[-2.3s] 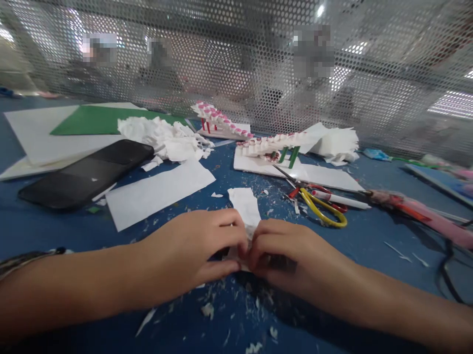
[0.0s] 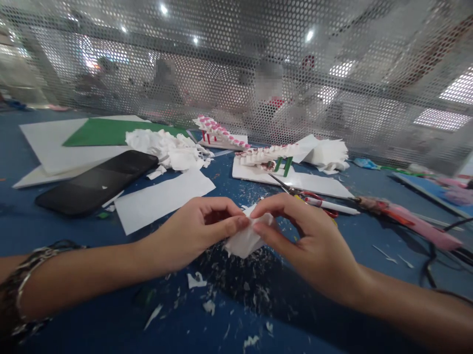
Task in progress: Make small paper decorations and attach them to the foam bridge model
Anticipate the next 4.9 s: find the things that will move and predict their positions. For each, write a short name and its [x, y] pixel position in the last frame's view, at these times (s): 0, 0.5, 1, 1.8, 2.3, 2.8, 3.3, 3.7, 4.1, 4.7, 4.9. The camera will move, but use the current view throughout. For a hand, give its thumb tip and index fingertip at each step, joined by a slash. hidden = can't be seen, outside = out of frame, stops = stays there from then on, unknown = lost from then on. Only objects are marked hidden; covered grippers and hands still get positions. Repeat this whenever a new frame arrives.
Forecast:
white tissue paper strip: [248, 236] [248, 243] [264, 247] [259, 251] [257, 252] [257, 255] [260, 256] [256, 243] [254, 242] [252, 249] [253, 248]
left hand: [250, 219]/[243, 234] [251, 223]/[244, 233] [247, 217]/[242, 234] [254, 224]/[247, 239] [255, 227]/[249, 240] [243, 234]/[247, 247] [255, 242]/[246, 252] [252, 225]/[249, 234] [250, 220]/[248, 225] [250, 224]/[247, 231] [251, 225]/[245, 232]
right hand: [255, 225]/[252, 221] [251, 231]/[251, 228] [257, 229]/[251, 224] [260, 233]/[257, 234] [261, 232]/[263, 236] [254, 234]/[262, 236] [254, 241]/[269, 246] [262, 222]/[266, 231] [258, 223]/[262, 230] [259, 241]/[252, 239] [261, 238]/[253, 236]

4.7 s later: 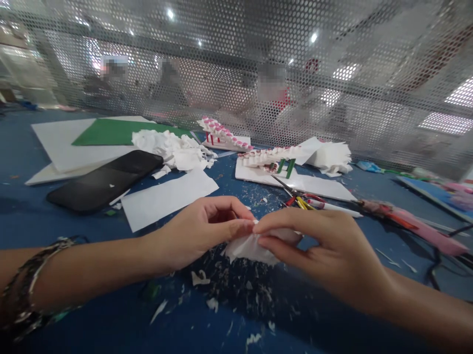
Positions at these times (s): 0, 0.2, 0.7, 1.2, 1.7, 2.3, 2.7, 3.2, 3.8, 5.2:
white tissue paper strip: [255, 248] [256, 247] [266, 252] [282, 274] [283, 273] [276, 283] [254, 267] [249, 263] [260, 264] [276, 256]
left hand: [253, 223]/[250, 230] [255, 225]/[249, 232] [256, 223]/[252, 228] [257, 234]/[253, 244] [258, 236]/[252, 244] [259, 251]/[260, 261] [260, 248]/[260, 261] [265, 246]/[259, 258] [260, 237]/[258, 252] [260, 237]/[253, 239]
right hand: [262, 240]/[255, 238] [265, 238]/[256, 235] [269, 231]/[258, 235] [268, 254]/[260, 250] [271, 244]/[267, 248] [263, 263]/[257, 269] [272, 265]/[261, 268] unknown

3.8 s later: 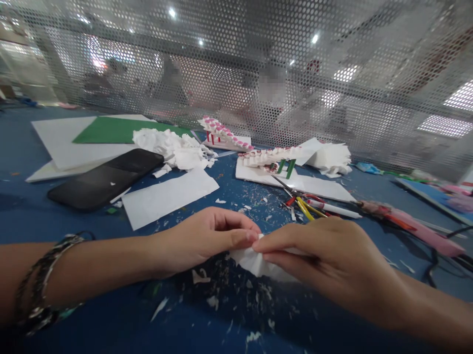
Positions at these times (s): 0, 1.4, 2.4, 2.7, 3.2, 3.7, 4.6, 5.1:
white tissue paper strip: [260, 263] [276, 255] [336, 325] [310, 313] [299, 298] [292, 302] [355, 322] [336, 316]
left hand: [261, 237]/[259, 251] [261, 236]/[254, 239] [309, 291]/[295, 276] [301, 289]/[290, 278] [300, 289]/[291, 283] [303, 292]/[288, 285] [316, 316]/[303, 298] [305, 295]/[291, 283]
right hand: [271, 256]/[257, 259] [284, 230]/[265, 238] [330, 301]/[310, 285] [328, 313]/[308, 300] [353, 341]/[316, 315] [316, 306]/[306, 298] [317, 307]/[328, 320] [328, 308]/[345, 309]

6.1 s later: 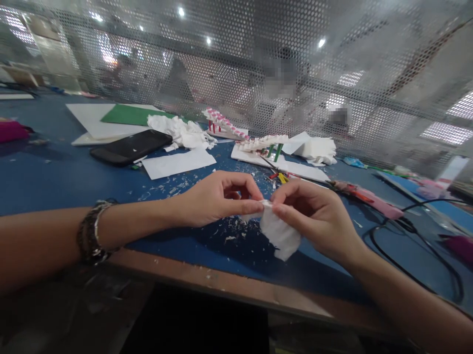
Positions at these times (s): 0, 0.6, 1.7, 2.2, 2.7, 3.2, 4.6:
white tissue paper strip: [278, 228] [276, 227] [271, 219] [270, 218] [271, 215] [271, 219] [267, 219]
left hand: [263, 208]/[256, 208] [260, 213]/[256, 211] [270, 200]/[261, 200] [272, 195]/[256, 200] [265, 192]/[270, 199] [267, 198]/[272, 197] [268, 195]/[256, 195]
right hand: [268, 206]/[276, 210] [270, 209]/[276, 211] [269, 200]/[270, 205] [270, 197]/[272, 200] [269, 195]/[278, 199] [269, 192]/[276, 200] [264, 196]/[261, 201]

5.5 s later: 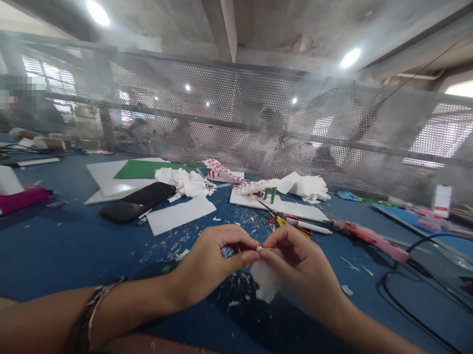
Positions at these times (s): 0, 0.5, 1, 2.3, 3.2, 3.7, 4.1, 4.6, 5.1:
white tissue paper strip: [265, 276] [262, 272] [257, 265] [271, 273] [263, 277] [266, 279] [267, 283] [258, 274] [261, 273]
left hand: [261, 255]/[264, 258] [258, 251]/[260, 254] [259, 252]/[258, 255] [259, 255]/[264, 255] [263, 255]/[258, 254] [264, 261]/[265, 259] [263, 266]/[264, 264] [263, 259]/[263, 260] [263, 260]/[263, 261]
right hand: [260, 250]/[264, 252] [265, 262]/[258, 262] [269, 263]/[256, 261] [268, 257]/[268, 257] [267, 258]/[274, 263] [265, 260]/[273, 266] [264, 263]/[273, 268] [268, 273]/[265, 274] [277, 278]/[263, 273]

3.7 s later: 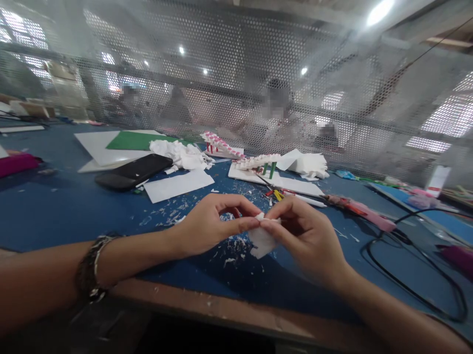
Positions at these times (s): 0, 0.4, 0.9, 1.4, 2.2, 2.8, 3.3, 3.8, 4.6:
right hand: [262, 223]/[269, 228] [261, 225]/[269, 230] [264, 234]/[261, 234] [272, 238]/[259, 234] [263, 223]/[264, 225] [267, 221]/[270, 223] [266, 223]/[272, 227] [264, 224]/[271, 229] [267, 227]/[266, 220]

